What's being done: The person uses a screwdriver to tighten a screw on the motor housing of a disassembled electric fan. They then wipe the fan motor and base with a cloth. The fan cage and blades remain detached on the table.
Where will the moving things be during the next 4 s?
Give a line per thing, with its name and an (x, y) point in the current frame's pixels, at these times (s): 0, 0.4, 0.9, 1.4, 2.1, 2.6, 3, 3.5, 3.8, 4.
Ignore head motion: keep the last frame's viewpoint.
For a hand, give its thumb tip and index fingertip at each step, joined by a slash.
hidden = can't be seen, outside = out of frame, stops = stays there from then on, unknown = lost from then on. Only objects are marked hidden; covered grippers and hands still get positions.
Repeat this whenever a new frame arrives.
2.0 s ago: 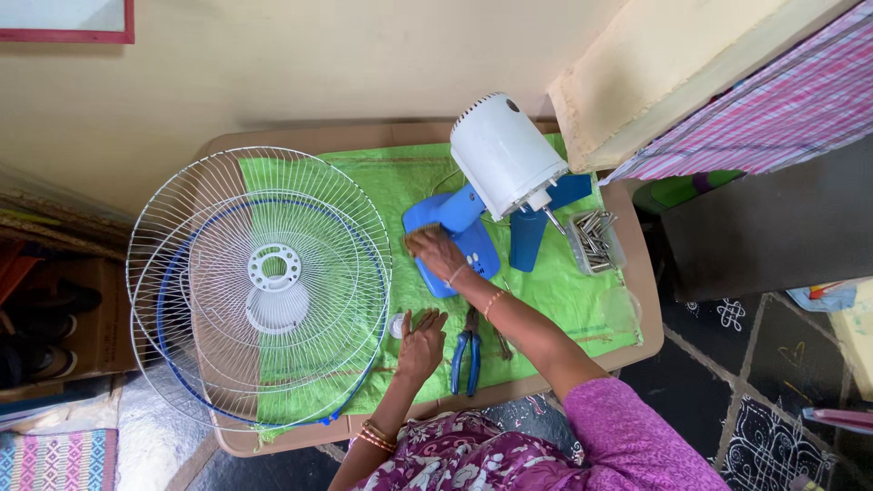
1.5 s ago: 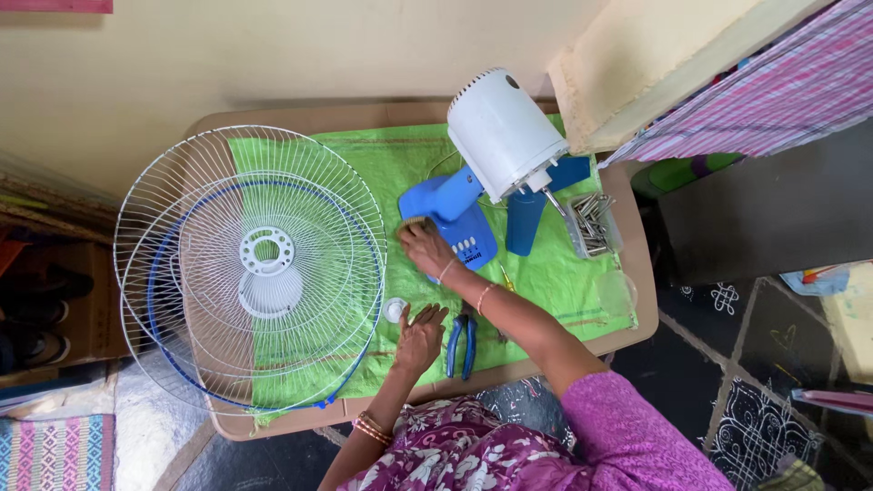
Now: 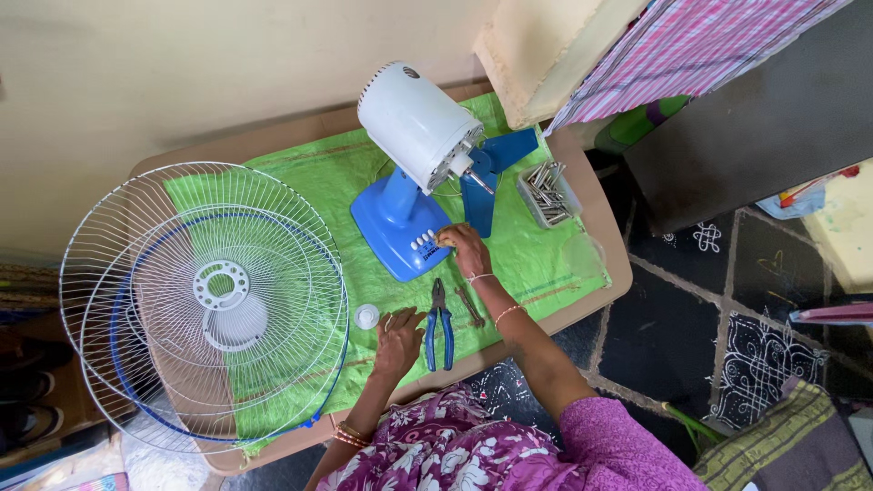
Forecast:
brown checked cloth: (442, 237) (407, 272) (424, 264) (433, 264) (425, 226) (421, 240) (431, 251) (443, 266) (439, 240) hidden
blue and white fan body with motor: (412, 164) (412, 164) (419, 163) (413, 176) (414, 175) (413, 176) (408, 178) (414, 177) stops
left hand: (421, 333)/(423, 315) (401, 273)/(386, 245) (431, 199)/(396, 171) (422, 214)/(389, 168) (425, 217)/(392, 170) (426, 215)/(395, 166) (423, 211)/(407, 171) (426, 212)/(409, 178) stops
right hand: (456, 246)/(442, 237) (418, 291)/(405, 283) (436, 272)/(425, 261) (441, 270)/(431, 258) (434, 226)/(419, 217) (438, 252)/(421, 239) (381, 265)/(371, 262) (462, 276)/(446, 262) (456, 256)/(438, 236) (436, 205)/(418, 189)

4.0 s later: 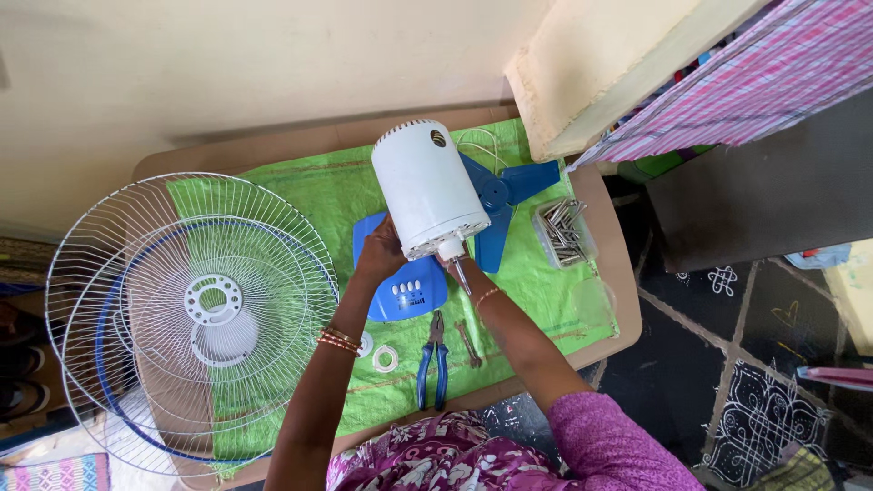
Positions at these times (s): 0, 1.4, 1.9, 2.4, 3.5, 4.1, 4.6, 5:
brown checked cloth: hidden (384, 294) (434, 283) (365, 287) (400, 319) (370, 259) (378, 304) (446, 295)
left hand: (422, 248)/(411, 212) (427, 243)/(402, 190) (423, 256)/(392, 214) (414, 345)/(389, 311) (398, 369)/(396, 364) (393, 383)/(392, 366) (378, 378)/(382, 357) (409, 355)/(402, 319)
right hand: (439, 233)/(423, 214) (382, 318)/(363, 303) (446, 294)/(433, 282) (374, 295)/(366, 289) (412, 338)/(392, 332) (374, 273)/(362, 263) (389, 322)/(372, 312) (461, 310)/(445, 292)

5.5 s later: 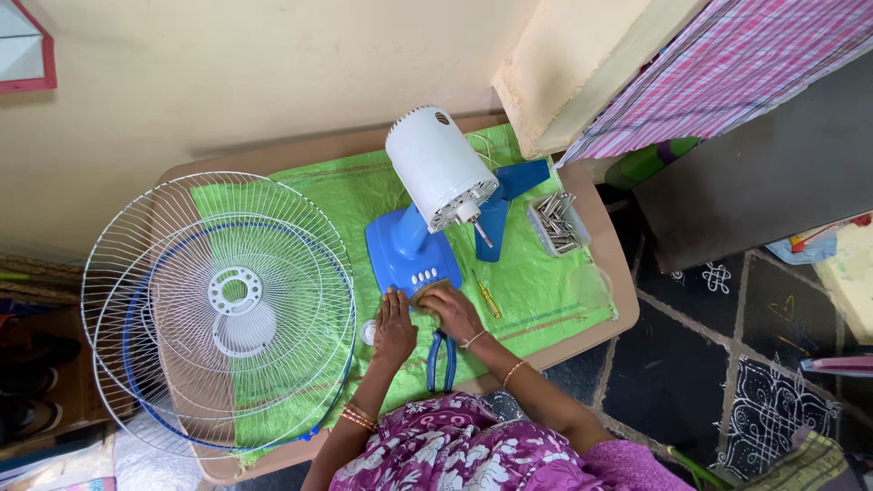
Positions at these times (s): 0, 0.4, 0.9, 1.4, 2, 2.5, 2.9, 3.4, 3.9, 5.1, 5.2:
brown checked cloth: (430, 292) (410, 269) (435, 260) (423, 259) (409, 217) (396, 233) (447, 257) (408, 284) (403, 232) (424, 241) (411, 244)
left hand: (414, 327)/(397, 293) (420, 330)/(401, 292) (418, 331)/(402, 294) (423, 326)/(397, 289) (445, 315)/(398, 279) (450, 319)/(402, 281) (445, 311)/(400, 279) (413, 280)/(405, 271) (410, 228)/(395, 216) (444, 248)/(409, 229) (430, 250)/(404, 233)
right hand: (434, 312)/(420, 302) (427, 275)/(407, 269) (452, 265)/(433, 261) (435, 264)/(417, 262) (444, 206)/(440, 194) (446, 196)/(441, 185) (454, 258)/(446, 247) (436, 305)/(424, 278) (428, 252)/(426, 225) (426, 251)/(425, 236) (428, 253)/(427, 236)

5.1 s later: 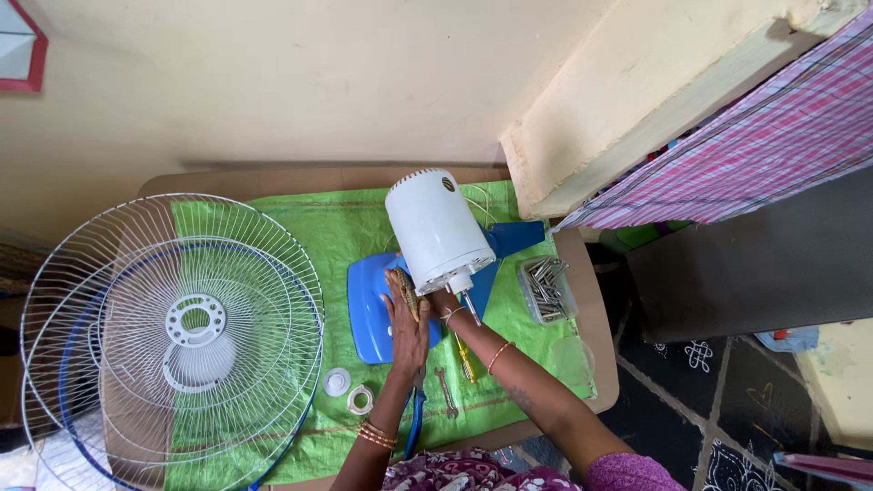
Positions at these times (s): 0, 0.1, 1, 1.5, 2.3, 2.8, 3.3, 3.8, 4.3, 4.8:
brown checked cloth: (405, 291) (392, 289) (406, 285) (408, 270) (362, 263) (374, 335) (363, 254) (359, 300) (377, 342) (372, 329)
left hand: (424, 301)/(392, 275) (410, 299)/(387, 276) (424, 293)/(395, 266) (421, 280)/(400, 250) (366, 285)/(369, 254) (382, 356)/(382, 327) (368, 268)/(366, 243) (364, 324)/(365, 292) (379, 370)/(379, 336) (378, 351)/(376, 319)
right hand: (409, 293)/(411, 277) (410, 296)/(413, 277) (411, 291)/(411, 270) (416, 281)/(417, 259) (401, 292)/(411, 259) (400, 298)/(409, 264) (405, 299)/(412, 290) (399, 293)/(413, 276) (399, 288)/(406, 261) (392, 292)/(410, 265)

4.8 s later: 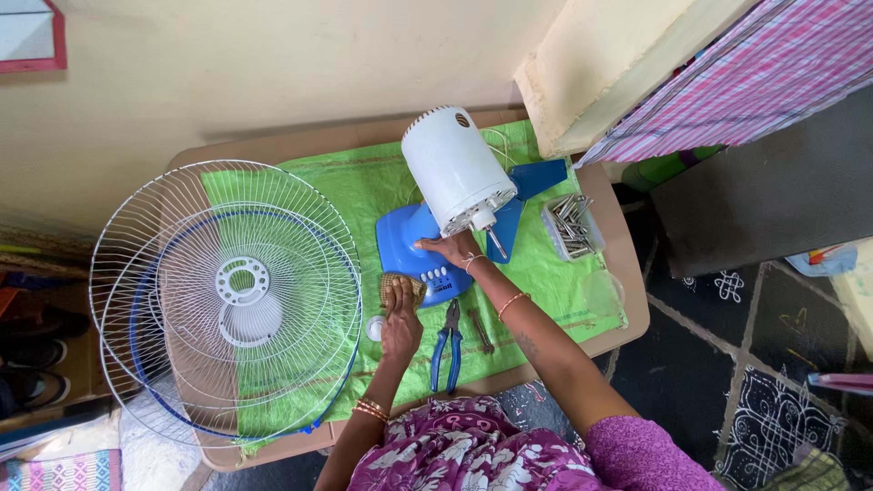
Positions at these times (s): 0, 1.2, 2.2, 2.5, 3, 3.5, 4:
brown checked cloth: (400, 289) (406, 302) (402, 256) (427, 239) (420, 243) (432, 237) (404, 232)
left hand: (408, 311)/(402, 280) (418, 318)/(410, 294) (414, 266)/(400, 251) (450, 258)/(422, 231) (438, 253)/(417, 242) (440, 235)/(422, 206) (412, 244)/(398, 230)
right hand: (416, 250)/(431, 223) (419, 246)/(428, 211) (430, 248)/(434, 240) (435, 240)/(431, 227) (429, 243)/(428, 229) (424, 248)/(428, 228) (420, 251)/(430, 225)

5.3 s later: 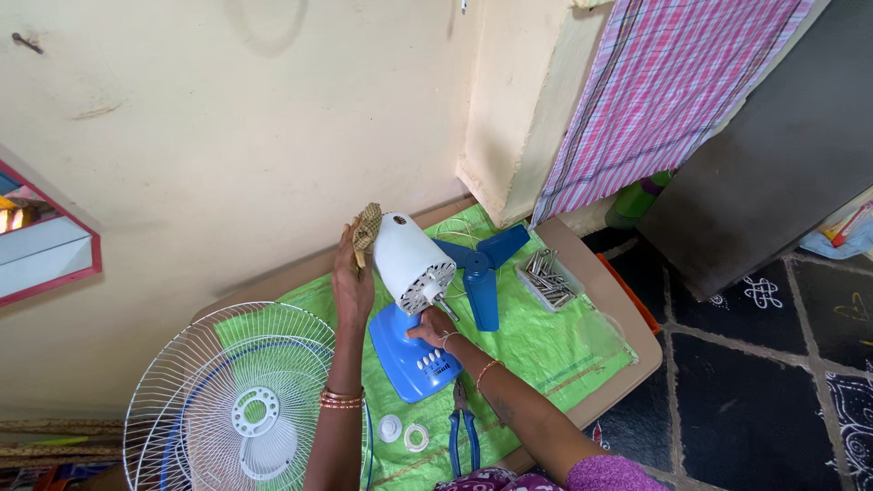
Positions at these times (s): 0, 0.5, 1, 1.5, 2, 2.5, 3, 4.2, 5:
brown checked cloth: (366, 230) (383, 301) (434, 381) (471, 243) (396, 206) (364, 234) (383, 198) (454, 277) (452, 267)
blue and white fan body with motor: (412, 292) (408, 290) (404, 291) (406, 298) (402, 283) (397, 275) (399, 280) (405, 286) (406, 290)
left hand: (367, 249)/(357, 224) (391, 325)/(380, 304) (422, 382)/(416, 369) (416, 272)/(346, 228) (423, 261)/(356, 221) (420, 262)/(424, 250) (405, 252)/(419, 244) (417, 284)/(420, 248) (416, 302)/(376, 215)
right hand: (407, 338)/(413, 314) (405, 337)/(410, 312) (457, 363)/(435, 362) (478, 252)/(480, 227) (403, 214)/(392, 208) (397, 236)/(385, 230) (403, 203)/(390, 198) (440, 276)/(443, 255) (430, 284)/(433, 241)

